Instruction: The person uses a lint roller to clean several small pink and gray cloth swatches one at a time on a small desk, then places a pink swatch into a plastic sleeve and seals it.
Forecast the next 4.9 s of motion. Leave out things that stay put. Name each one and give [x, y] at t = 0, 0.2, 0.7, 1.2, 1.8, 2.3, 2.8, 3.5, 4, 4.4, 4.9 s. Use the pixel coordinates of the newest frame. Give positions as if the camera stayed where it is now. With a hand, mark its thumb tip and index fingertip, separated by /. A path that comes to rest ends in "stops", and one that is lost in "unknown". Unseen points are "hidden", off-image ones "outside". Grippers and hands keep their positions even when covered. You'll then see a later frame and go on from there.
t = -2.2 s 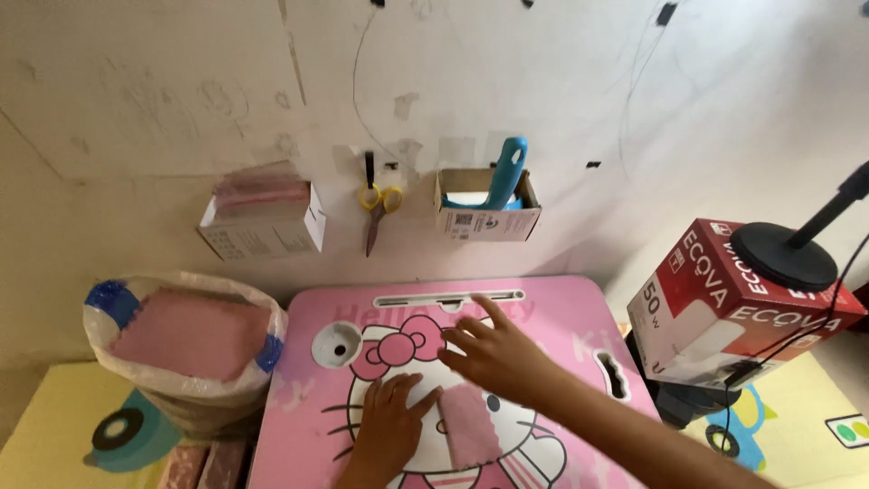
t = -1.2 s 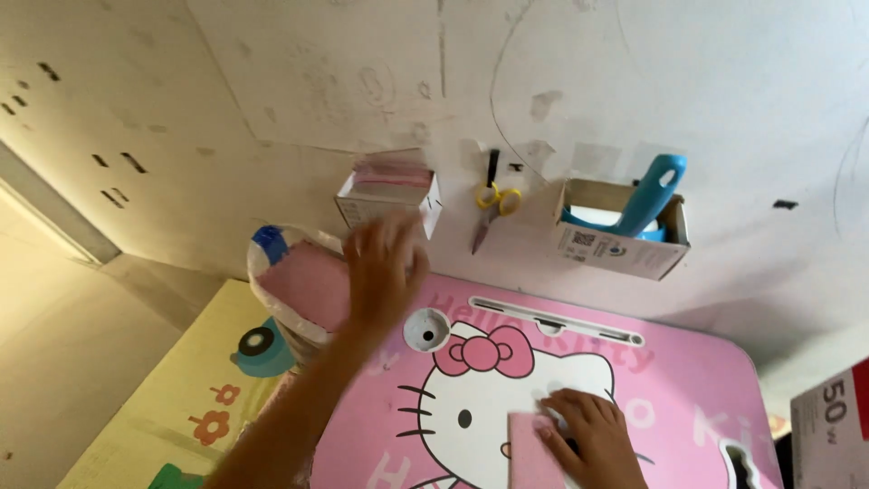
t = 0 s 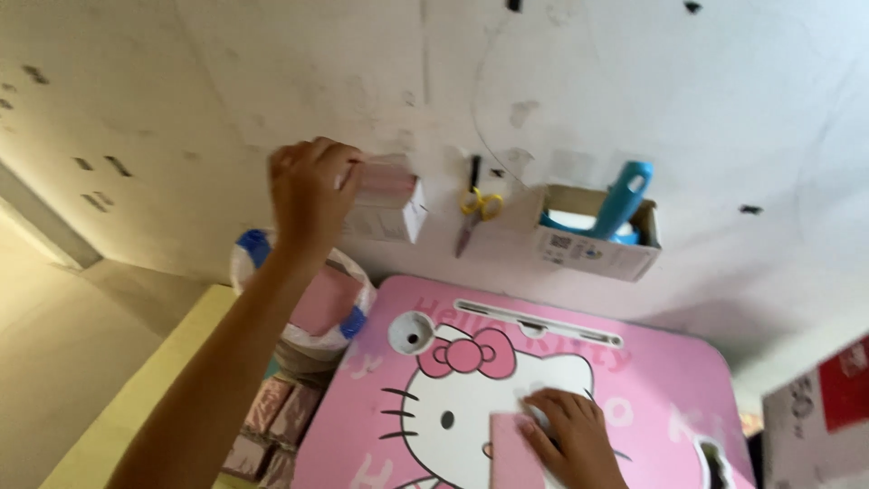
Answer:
pink cloth swatch: [515, 456] [515, 456] [515, 456] [515, 456] [515, 456] [515, 456] [534, 445] [578, 412] [564, 414] [560, 417] [555, 424]
clear plastic sleeve: hidden hidden [507, 414] [512, 426] [512, 433] [492, 430] [491, 425] [527, 464] [519, 465] stops
left hand: [353, 165]/[357, 161] [365, 186]/[368, 201] [483, 401]/[484, 405] outside/[514, 452] [485, 415]/[487, 409] [465, 413]/[468, 404] [467, 410]/[470, 400] [508, 439]/[511, 426] [520, 436]/[526, 424] [519, 430]/[524, 420] [514, 424]/[525, 419]
right hand: [525, 425]/[523, 400] [527, 426]/[525, 403] [576, 441]/[544, 392] [550, 422]/[552, 390] [565, 411]/[549, 394] [529, 444]/[533, 434] [555, 422]/[557, 423] [606, 395]/[610, 392] [591, 398]/[596, 394] [582, 400]/[587, 395] [573, 409]/[585, 397]

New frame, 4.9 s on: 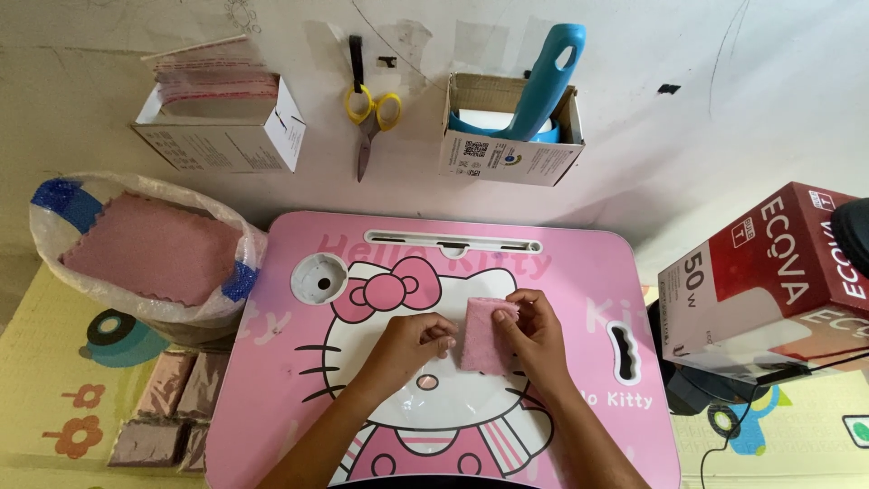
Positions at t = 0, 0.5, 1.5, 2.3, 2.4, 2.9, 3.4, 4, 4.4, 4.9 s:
pink cloth swatch: [486, 336] [486, 333] [489, 327] [483, 335] [484, 338] [481, 341] [481, 356] [480, 358] [477, 366] [475, 372]
clear plastic sleeve: [451, 380] [448, 382] [453, 384] [449, 382] [449, 384] [444, 387] [424, 377] stops
right hand: [501, 315]/[511, 301] [505, 314]/[516, 304] [514, 307]/[527, 303] [502, 314]/[512, 305] [496, 317]/[507, 306] [494, 321]/[505, 307] [480, 334]/[491, 314] [479, 337]/[490, 313] [474, 345]/[483, 319] [473, 354]/[476, 320]

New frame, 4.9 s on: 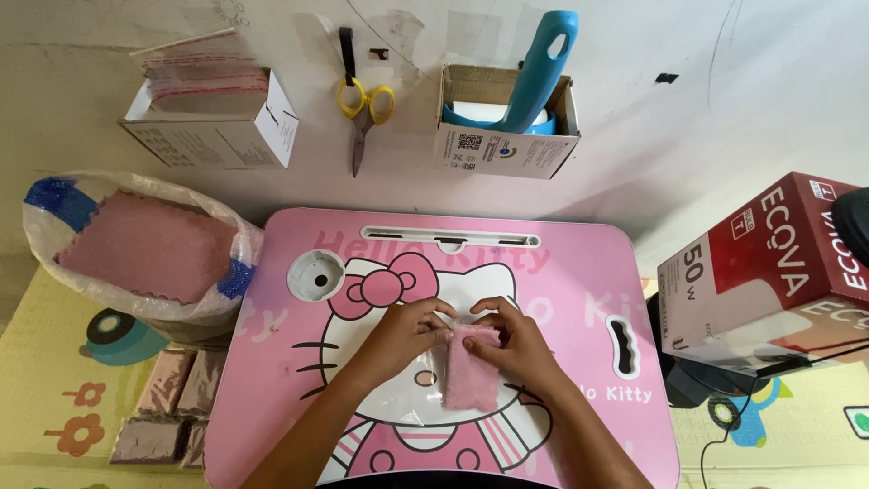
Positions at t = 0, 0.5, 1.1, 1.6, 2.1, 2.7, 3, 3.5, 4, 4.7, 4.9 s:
pink cloth swatch: [472, 367] [473, 364] [468, 363] [458, 341] [456, 313] [449, 337] [449, 340] [452, 344] [457, 347] stops
clear plastic sleeve: [421, 374] [424, 372] [429, 373] [438, 360] [445, 344] [448, 349] [448, 351] [452, 349] [457, 346] [460, 338] [460, 336]
left hand: [449, 333]/[458, 317] [447, 337]/[457, 312] [451, 334]/[458, 310] [434, 316]/[446, 285] [426, 307]/[432, 277] [428, 315]/[432, 306] [430, 315]/[430, 294] [435, 322]/[430, 282] [436, 319]/[404, 261] [443, 323]/[439, 283] [445, 320]/[434, 288]
right hand: [470, 349]/[473, 315] [474, 335]/[477, 306] [474, 334]/[476, 308] [478, 325]/[483, 298] [480, 326]/[489, 285] [475, 327]/[476, 314] [475, 327]/[475, 313] [479, 330]/[487, 292] [480, 325]/[491, 290] [482, 322]/[504, 282] [482, 322]/[496, 277]

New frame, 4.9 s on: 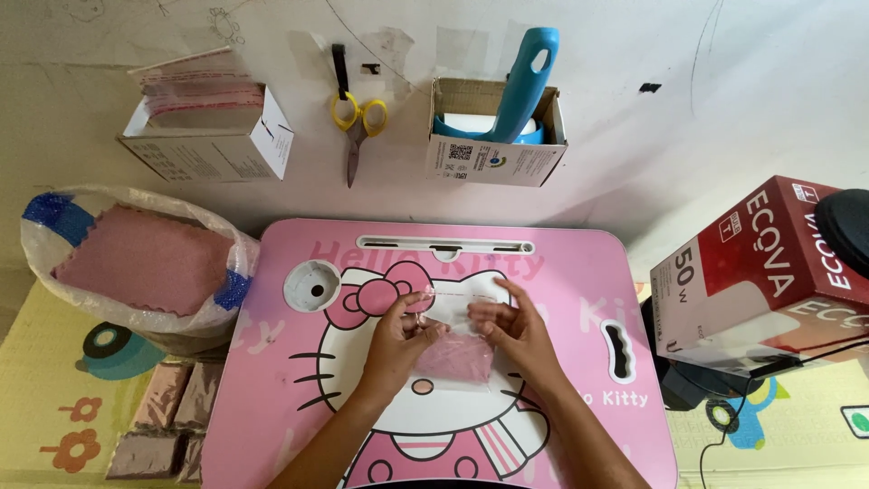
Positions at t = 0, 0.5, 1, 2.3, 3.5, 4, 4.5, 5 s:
pink cloth swatch: [455, 359] [462, 358] [459, 352] [463, 333] [459, 323] [458, 309] [453, 309] [453, 329]
clear plastic sleeve: [456, 342] [463, 337] [458, 334] [466, 321] [459, 322] [458, 309] [453, 309] [453, 329]
left hand: [441, 327]/[430, 295] [442, 328]/[433, 292] [438, 320]/[418, 285] [428, 310]/[439, 297] [426, 320]/[421, 281] [449, 331]/[447, 310] [440, 319]/[437, 305] [423, 328]/[424, 320]
right hand: [478, 328]/[491, 283] [481, 325]/[498, 289] [480, 326]/[477, 303] [501, 313]/[486, 304] [500, 323]/[497, 290] [482, 324]/[482, 300] [490, 323]/[487, 293] [485, 327]/[476, 316]

